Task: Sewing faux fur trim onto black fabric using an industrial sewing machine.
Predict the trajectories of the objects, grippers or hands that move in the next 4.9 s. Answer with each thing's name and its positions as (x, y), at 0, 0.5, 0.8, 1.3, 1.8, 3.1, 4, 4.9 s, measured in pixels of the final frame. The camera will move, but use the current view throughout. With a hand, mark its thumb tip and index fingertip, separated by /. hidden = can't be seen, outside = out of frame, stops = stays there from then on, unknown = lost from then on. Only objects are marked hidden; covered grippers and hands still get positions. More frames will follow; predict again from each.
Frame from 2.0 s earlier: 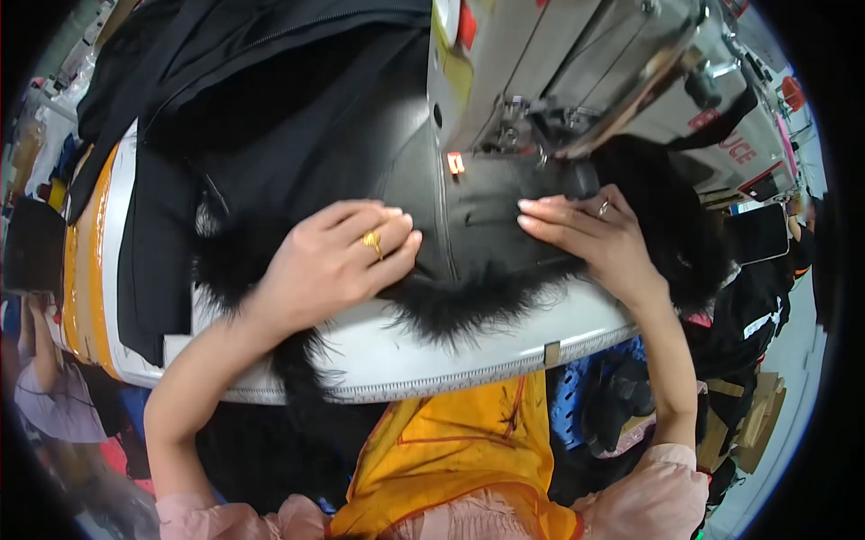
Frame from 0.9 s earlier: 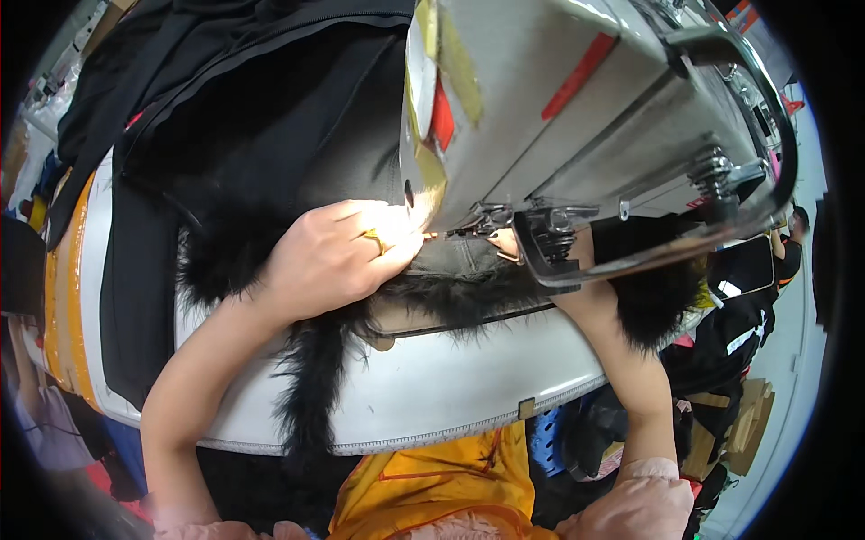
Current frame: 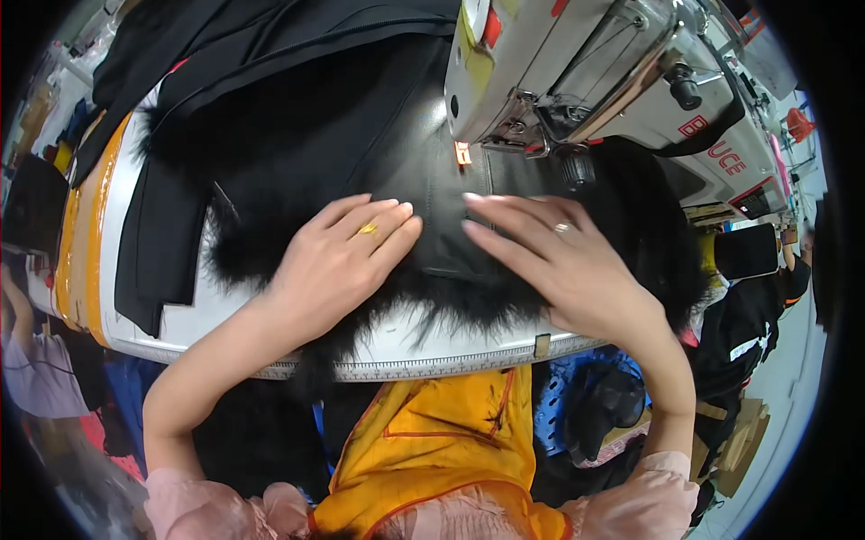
black garment with faux fur trim: (399, 162) (393, 166) (398, 145) (394, 118) (394, 99) (403, 102) (391, 138) (395, 137)
left hand: (387, 256)/(405, 228) (380, 259)/(405, 239) (381, 229)/(411, 209) (411, 195)/(441, 181) (418, 180)/(444, 172) (336, 181)/(383, 128) (441, 264)/(455, 211) (420, 247)/(439, 211)
right hand: (532, 262)/(484, 224) (493, 241)/(453, 205) (538, 234)/(511, 202) (558, 218)/(564, 186) (548, 203)/(537, 185) (518, 248)/(464, 200) (505, 247)/(457, 192) (510, 223)/(479, 179)

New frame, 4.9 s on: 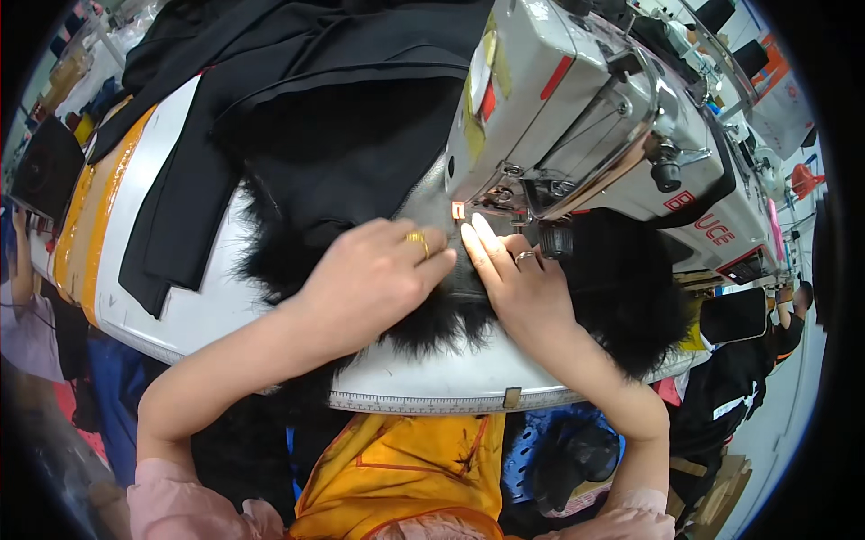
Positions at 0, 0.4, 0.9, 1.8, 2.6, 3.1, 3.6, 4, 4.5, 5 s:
black garment with faux fur trim: (399, 182) (394, 195) (407, 164) (412, 136) (415, 176) (407, 191) (415, 169) (416, 167) (420, 181) (413, 177)
left hand: (408, 290)/(430, 259) (385, 298)/(418, 263) (412, 265)/(438, 237) (426, 232)/(430, 172) (341, 244)/(353, 222) (372, 316)/(404, 266) (424, 283)/(444, 234) (422, 283)/(447, 236) (390, 270)/(423, 260) (364, 272)/(406, 253)
right hand: (498, 276)/(473, 232) (511, 265)/(480, 225) (534, 257)/(521, 231) (543, 250)/(533, 228) (503, 287)/(473, 244) (501, 285)/(470, 242) (530, 257)/(523, 246) (530, 249)/(522, 238) (526, 249)/(513, 239) (502, 286)/(477, 270)

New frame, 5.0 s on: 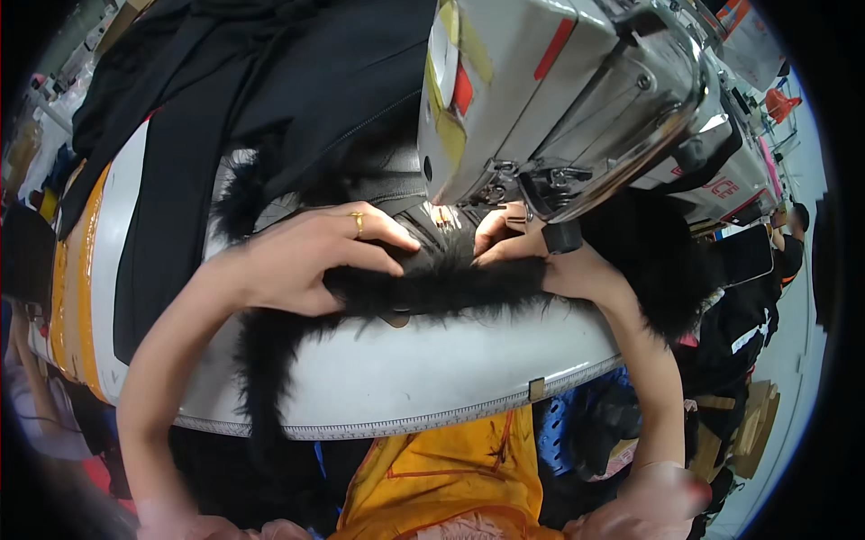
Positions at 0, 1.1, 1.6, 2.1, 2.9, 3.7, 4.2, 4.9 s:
black garment with faux fur trim: (385, 182) (385, 211) (387, 184) (387, 186) (387, 192) (396, 172) (387, 174) (402, 177)
left hand: (355, 295)/(395, 267) (386, 377)/(405, 320) (409, 320)/(434, 256) (388, 303)/(421, 260) (350, 340)/(408, 278) (417, 296)/(442, 246) (383, 318)/(427, 274) (401, 279)/(438, 244)
right hand: (502, 277)/(474, 267) (501, 282)/(460, 266) (548, 232)/(532, 203) (500, 263)/(465, 242) (509, 270)/(471, 229) (529, 264)/(503, 217) (520, 260)/(523, 250) (536, 234)/(534, 219)

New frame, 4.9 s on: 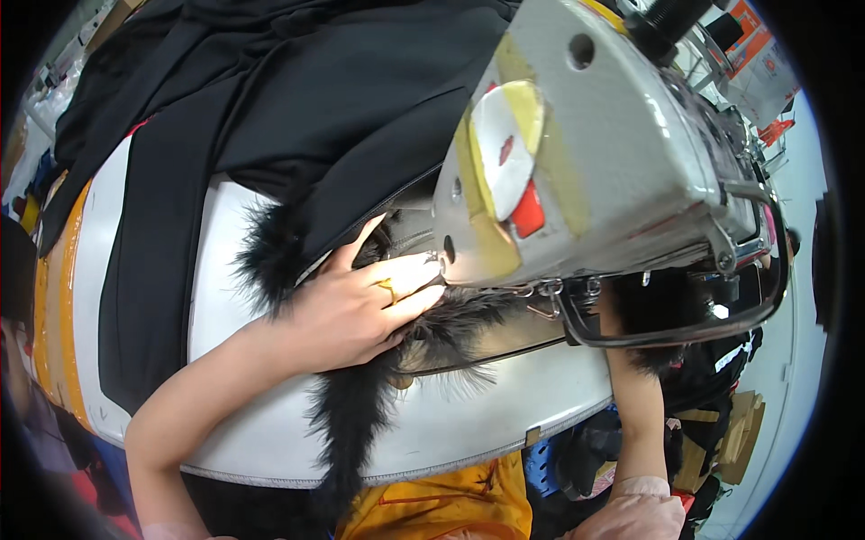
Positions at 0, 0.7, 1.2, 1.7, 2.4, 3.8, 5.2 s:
black garment with faux fur trim: (399, 216) (402, 212) (390, 215) (386, 176) (386, 230) (387, 204) (390, 193)
left hand: (399, 328)/(439, 295) (397, 316)/(435, 285) (399, 315)/(419, 304) (386, 279)/(413, 274) (393, 342)/(417, 330) (406, 312)/(424, 297) (407, 283)/(430, 272)
right hand: (531, 273)/(529, 258) (530, 280)/(524, 261) (489, 366)/(470, 332) (495, 351)/(466, 296) (494, 365)/(456, 332) (517, 315)/(501, 301) (530, 266)/(524, 258)

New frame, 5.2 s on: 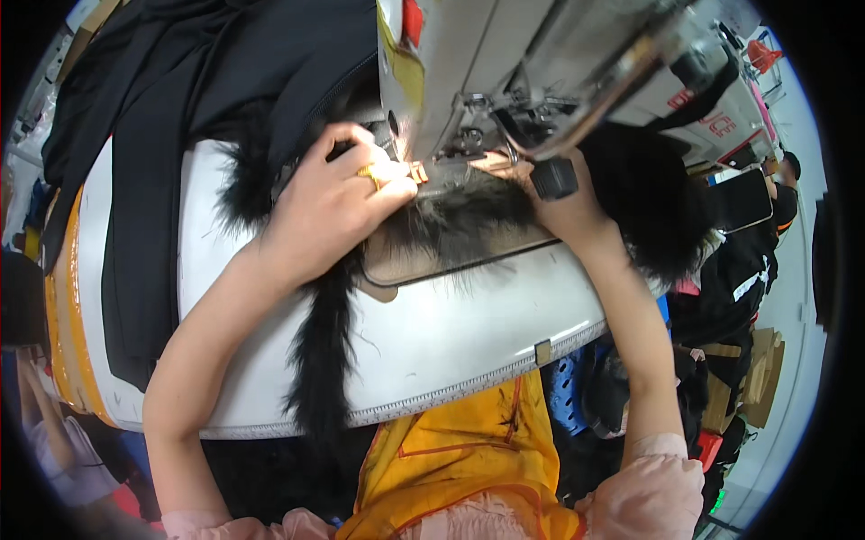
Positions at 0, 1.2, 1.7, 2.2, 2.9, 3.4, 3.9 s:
black garment with faux fur trim: (351, 115) (336, 125) (341, 126) (347, 146) (344, 122) (346, 135) (349, 132)
left hand: (383, 200)/(404, 184) (389, 208)/(401, 195) (389, 208)/(396, 194) (388, 234)/(409, 217) (353, 203)/(379, 183) (375, 225)/(401, 189) (384, 211)/(386, 207)
right hand: (512, 169)/(503, 160) (529, 224)/(510, 207) (514, 216)/(504, 201) (525, 271)/(490, 230) (483, 228)/(446, 187) (524, 220)/(527, 204) (533, 196)/(532, 180)

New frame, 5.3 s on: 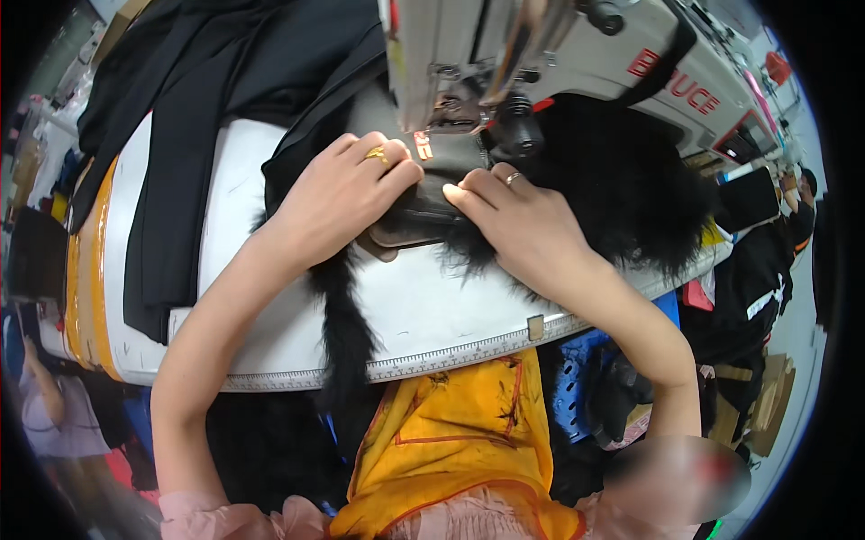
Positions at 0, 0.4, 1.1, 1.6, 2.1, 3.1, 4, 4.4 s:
black garment with faux fur trim: (372, 115) (362, 133) (371, 142) (371, 147) (378, 119) (385, 136) (389, 127) (384, 109)
left hand: (390, 196)/(409, 175) (397, 202)/(416, 179) (366, 247)/(379, 235) (372, 231)/(397, 208) (396, 187)/(412, 177) (397, 224)/(422, 202) (390, 196)/(407, 183) (392, 176)/(404, 153)
right hand: (497, 225)/(459, 187) (495, 220)/(450, 191) (472, 231)/(437, 202) (485, 224)/(443, 212) (523, 179)/(501, 161) (546, 221)/(500, 189) (515, 189)/(518, 175) (526, 178)/(498, 161)

